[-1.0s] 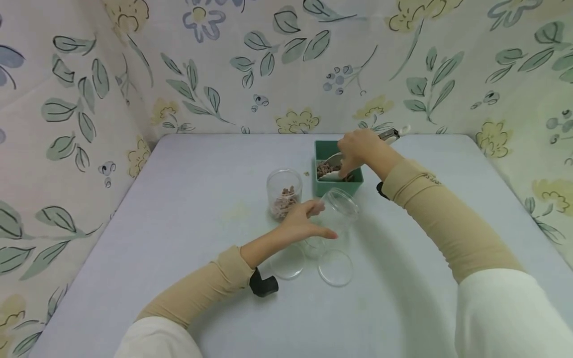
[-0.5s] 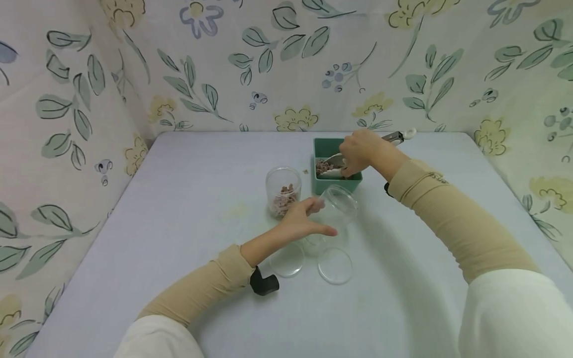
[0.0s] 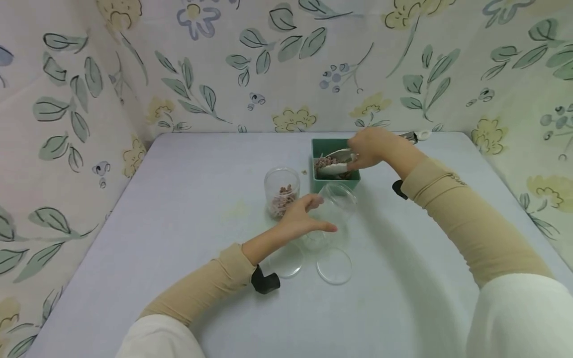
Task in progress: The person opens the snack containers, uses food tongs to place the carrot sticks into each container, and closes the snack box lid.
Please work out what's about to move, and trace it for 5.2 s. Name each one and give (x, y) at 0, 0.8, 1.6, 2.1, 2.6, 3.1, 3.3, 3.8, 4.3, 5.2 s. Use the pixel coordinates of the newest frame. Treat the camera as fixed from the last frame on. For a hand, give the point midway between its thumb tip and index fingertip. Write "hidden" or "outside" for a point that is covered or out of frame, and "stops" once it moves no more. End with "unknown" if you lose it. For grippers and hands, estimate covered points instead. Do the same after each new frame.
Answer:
white-tipped metal tongs: (369, 150) (394, 137) (400, 162) (394, 170) (405, 156) (383, 127) (365, 132) (365, 136) (370, 148) (370, 159)
bunch of reddish-brown snack sticks: (325, 163) (340, 145) (341, 176) (339, 206) (327, 214) (325, 222) stops
left hand: (330, 213) (330, 199) (332, 204) (339, 211) (333, 208) stops
right hand: (354, 161) (376, 144) (385, 174) (379, 191) (387, 173) (368, 144) (353, 152) (356, 154) (355, 160) (357, 168)

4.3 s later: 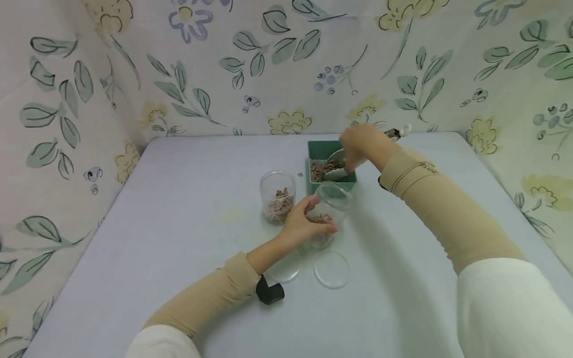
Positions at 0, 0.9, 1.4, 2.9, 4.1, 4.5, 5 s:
white-tipped metal tongs: (365, 149) (365, 160) (368, 160) (387, 144) (393, 177) (391, 163) (409, 145)
clear plastic jar: (328, 215) (325, 214) (325, 214) (327, 202) (337, 204) stops
bunch of reddish-brown snack sticks: hidden hidden (320, 169) (328, 145) (328, 205) (325, 208) hidden
left hand: (328, 211) (325, 211) (325, 210) (327, 195) (336, 205) (334, 207) (333, 209)
right hand: (351, 161) (353, 169) (355, 167) (374, 150) (377, 191) (369, 183) (398, 137)

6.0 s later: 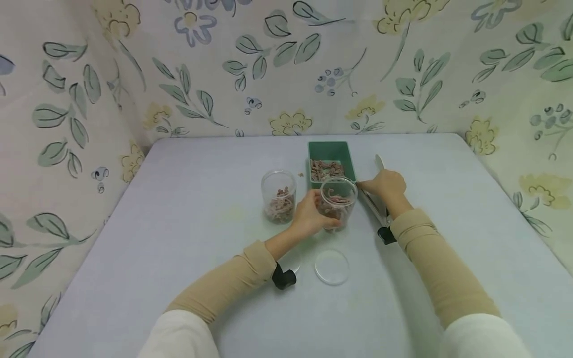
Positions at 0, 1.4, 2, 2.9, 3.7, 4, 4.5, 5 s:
white-tipped metal tongs: (380, 197) (389, 207) stops
clear plastic jar: (279, 196) (279, 196) (278, 196) (271, 219) (281, 214) (284, 239) (280, 216) (277, 213)
clear round lid: (287, 265) (287, 265) (283, 262) (298, 197) (300, 201) (304, 215) (297, 197) (294, 198)
left hand: (333, 209) (255, 217) (275, 204) (278, 215) (279, 218) (285, 230) (279, 213) (277, 214)
right hand: (372, 186) (290, 253) (279, 250) (304, 198) (298, 204) (303, 214) (295, 184) (293, 193)

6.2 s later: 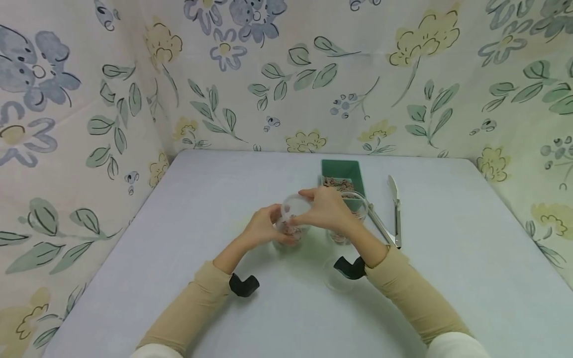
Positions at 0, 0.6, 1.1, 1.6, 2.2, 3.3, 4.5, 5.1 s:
clear plastic jar: (347, 217) (347, 217) (347, 217) (347, 217) (347, 217) (353, 229) (338, 253) (341, 261)
clear round lid: (339, 274) (339, 274) (339, 274) (340, 270) (389, 202) (371, 206) (354, 235) (357, 241)
left hand: (291, 225) (289, 227) (288, 227) (288, 220) (332, 219) (353, 230) (338, 251) (341, 257)
right hand: (293, 207) (292, 204) (333, 276) (339, 270) (388, 202) (375, 205) (354, 232) (359, 232)

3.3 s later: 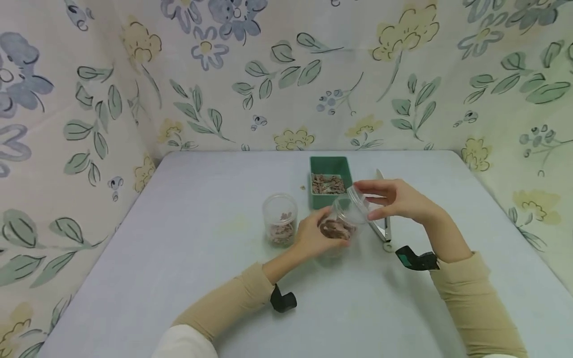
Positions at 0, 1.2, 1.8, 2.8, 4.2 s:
clear plastic jar: (340, 225) (326, 251) (328, 258) (323, 251) (335, 222)
clear round lid: (358, 202) (342, 231) (346, 237) (342, 238) (338, 209)
left hand: (342, 226) (328, 248) (330, 254) (323, 251) (336, 226)
right hand: (362, 201) (342, 228) (347, 228) (339, 234) (335, 212)

